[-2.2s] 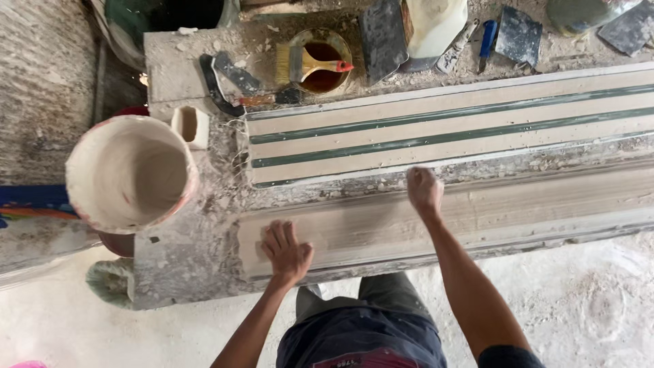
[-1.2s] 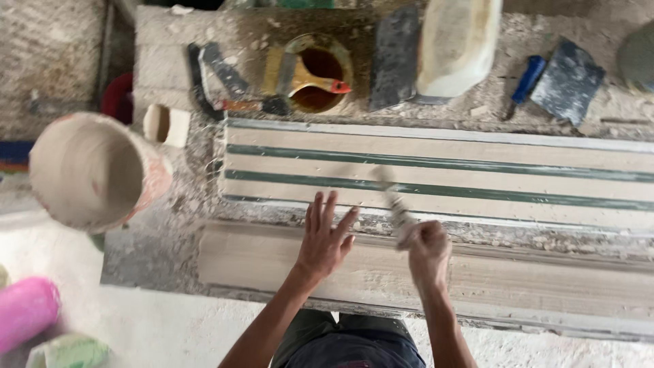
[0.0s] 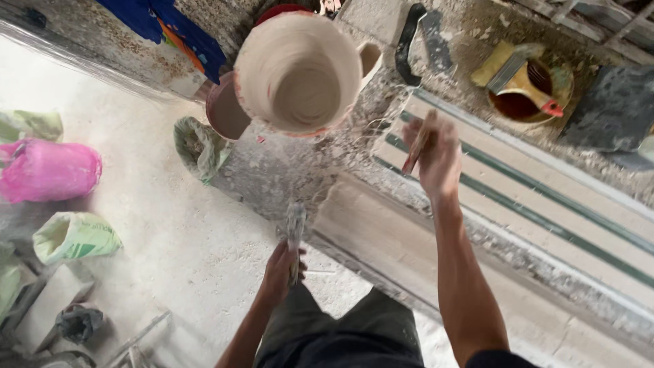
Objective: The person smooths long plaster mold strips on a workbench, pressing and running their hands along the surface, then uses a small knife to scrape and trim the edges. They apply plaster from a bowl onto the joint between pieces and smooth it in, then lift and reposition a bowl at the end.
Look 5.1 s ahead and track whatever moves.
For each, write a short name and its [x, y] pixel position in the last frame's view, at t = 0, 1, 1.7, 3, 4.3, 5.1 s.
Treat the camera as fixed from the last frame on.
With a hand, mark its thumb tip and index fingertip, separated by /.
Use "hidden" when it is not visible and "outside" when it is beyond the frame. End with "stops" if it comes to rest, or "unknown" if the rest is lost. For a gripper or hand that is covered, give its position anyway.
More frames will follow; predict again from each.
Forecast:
plaster-covered utility knife: [294, 238] [295, 214] [288, 214] [292, 221] [264, 220] [267, 210]
putty knife with red-tipped wooden handle: [418, 146] [275, 233] [303, 222] [300, 223] [283, 220] [283, 207]
left hand: [290, 251]/[298, 245] [305, 223]/[316, 234] [308, 228]/[311, 238] [305, 238]/[297, 241] [284, 223]/[287, 232] [281, 218]/[284, 225]
right hand: [448, 129]/[426, 121] [276, 220]/[277, 201] [292, 223]/[302, 211] [293, 220]/[305, 205] [277, 205]/[287, 200] [271, 204]/[282, 194]

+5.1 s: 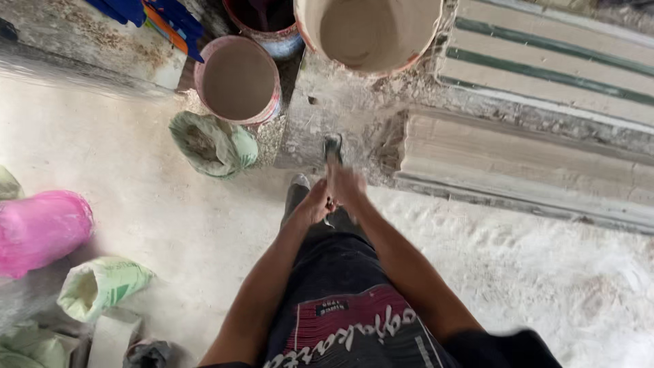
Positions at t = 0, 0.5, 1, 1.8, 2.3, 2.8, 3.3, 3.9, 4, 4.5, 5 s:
plaster-covered utility knife: [331, 169] [333, 189] [318, 173] [310, 199] [320, 181] [336, 142] [335, 152] [333, 148] [325, 150] [320, 165] [321, 166]
putty knife with red-tipped wooden handle: [334, 164] [336, 159] [333, 163] [325, 192] [333, 170] [336, 163] [350, 133] [354, 126] [358, 129] [338, 175] [323, 171]
left hand: [338, 174]/[342, 181] [332, 170]/[342, 184] [277, 91]/[278, 92] outside [293, 154]/[295, 138] [329, 180]/[323, 160] [334, 173]/[329, 156] [332, 171]/[321, 162] [326, 177]/[317, 171] [318, 190]/[308, 187] [316, 190]/[305, 188]
right hand: [324, 164]/[328, 151] [332, 162]/[341, 148] [324, 145]/[345, 140] [314, 177]/[340, 174] [326, 159]/[349, 147] [335, 156]/[343, 143] [344, 136]/[350, 123] [342, 114]/[348, 111] [345, 121]/[350, 118] [326, 159]/[334, 158] [326, 159]/[337, 158]

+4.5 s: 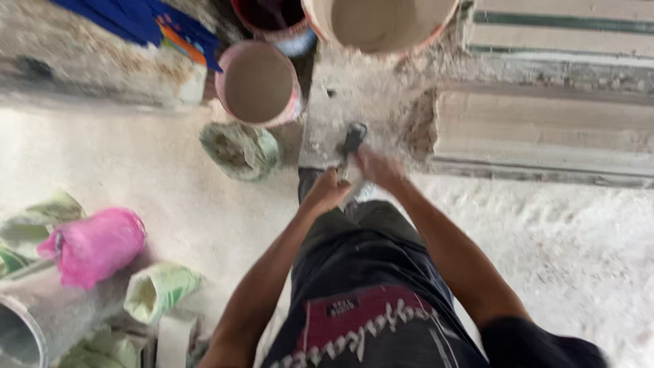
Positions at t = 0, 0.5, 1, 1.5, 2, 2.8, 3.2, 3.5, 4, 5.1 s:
plaster-covered utility knife: [348, 155] [350, 156] [348, 161] [350, 149] [345, 159] [338, 169] [341, 164] [339, 167] [338, 164] [341, 153]
putty knife with red-tipped wooden handle: [368, 164] [353, 161] [376, 138] [375, 131] [357, 152] [359, 152] [358, 154] [358, 153] [376, 138] [365, 159]
left hand: [349, 181]/[339, 179] [347, 182]/[335, 181] [352, 181]/[346, 188] [347, 160]/[342, 167] [335, 159]/[344, 172] [329, 167]/[344, 180] [332, 166]/[344, 175] [332, 167]/[345, 174] [327, 167]/[341, 171] [332, 145]/[337, 160]
right hand: [354, 149]/[362, 146] [354, 148]/[365, 146] [370, 149]/[378, 150] [370, 133]/[376, 141] [366, 140]/[375, 144] [357, 150]/[366, 155] [361, 149]/[368, 153] [361, 148]/[366, 150] [370, 141]/[379, 145] [354, 179]/[364, 161]

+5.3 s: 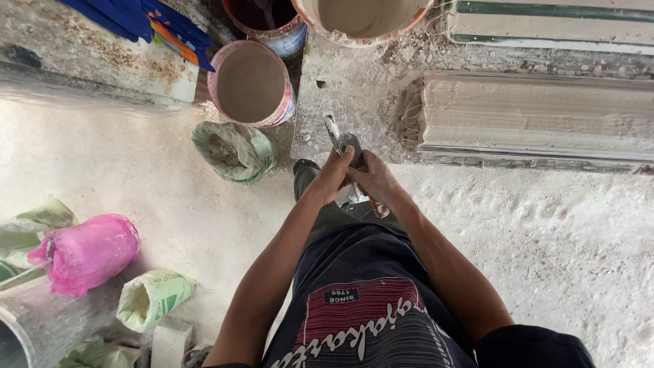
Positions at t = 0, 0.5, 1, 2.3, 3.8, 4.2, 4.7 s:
plaster-covered utility knife: [334, 138] [341, 164] [336, 160] [331, 179] [344, 154] stops
putty knife with red-tipped wooden handle: [363, 172] [369, 143] [352, 141] [349, 153] [365, 131] [367, 148] [375, 136]
left hand: [349, 147]/[352, 153] [346, 156]/[347, 172] [341, 158]/[343, 173] [342, 170]/[332, 168] [340, 172]/[335, 166] [334, 172]/[329, 165] [341, 170]/[329, 164]
right hand: [348, 170]/[355, 164] [364, 145]/[367, 150] [349, 135]/[361, 138] [355, 142]/[365, 141] [358, 134]/[369, 135] [362, 142]/[372, 145] [367, 139]/[377, 141]

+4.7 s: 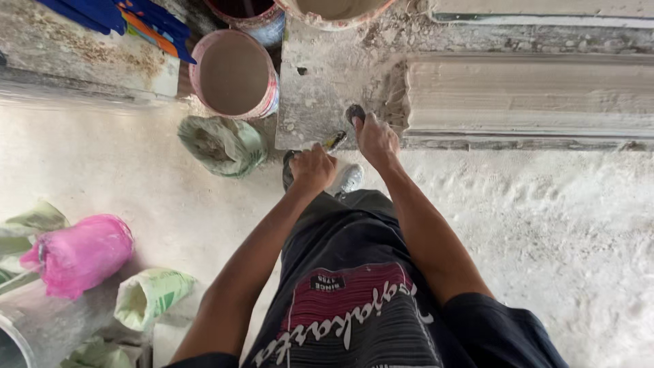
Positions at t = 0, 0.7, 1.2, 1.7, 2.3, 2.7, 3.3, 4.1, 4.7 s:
plaster-covered utility knife: [331, 145] [333, 158] [337, 154] [394, 112] [522, 71] [542, 105] [445, 143] [460, 136] [412, 130]
putty knife with red-tipped wooden handle: [360, 123] [342, 144] [365, 126] [460, 127] outside outside stops
left hand: [328, 159]/[316, 153] [332, 166]/[324, 163] [326, 169]/[324, 163] [393, 126]/[382, 115] [522, 86]/[513, 67] [520, 106]/[531, 91] [459, 174]/[452, 153] [465, 136]/[451, 128] [429, 123]/[397, 125]
right hand: [353, 126]/[364, 128] [337, 140]/[353, 141] [362, 125]/[378, 125] [463, 130]/[453, 132] outside outside [459, 141]/[455, 143] [447, 145]/[449, 131] [401, 133]/[405, 125]

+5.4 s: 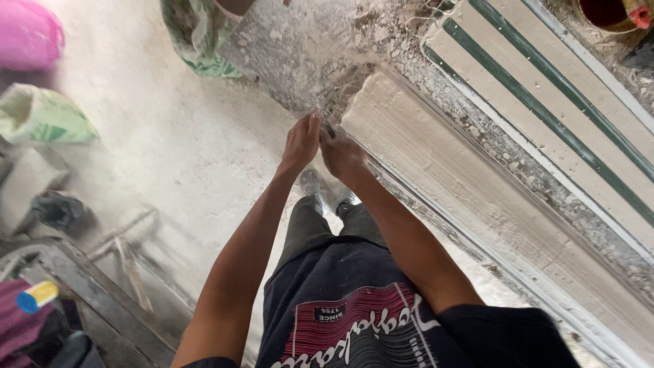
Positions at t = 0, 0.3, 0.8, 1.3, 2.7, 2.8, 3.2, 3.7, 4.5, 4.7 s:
plaster-covered utility knife: [329, 131] [392, 217] [363, 209] [327, 178] [403, 272] [367, 238] [441, 294] [474, 327] [464, 307] [494, 333]
left hand: [315, 118]/[317, 125] [361, 125]/[364, 103] [342, 174]/[378, 145] [332, 164]/[371, 138] [459, 260]/[484, 255] [458, 256]/[482, 252] [445, 244]/[469, 240] [452, 251]/[475, 243] [471, 277]/[501, 275] [465, 273]/[496, 272]
right hand: [331, 154]/[326, 133] [385, 222]/[393, 199] [360, 205]/[366, 204] [336, 185]/[338, 182] [435, 275]/[421, 264] [402, 249]/[399, 245] [471, 305]/[462, 291] [518, 337]/[511, 327] [495, 320]/[488, 311] [517, 341]/[508, 328]

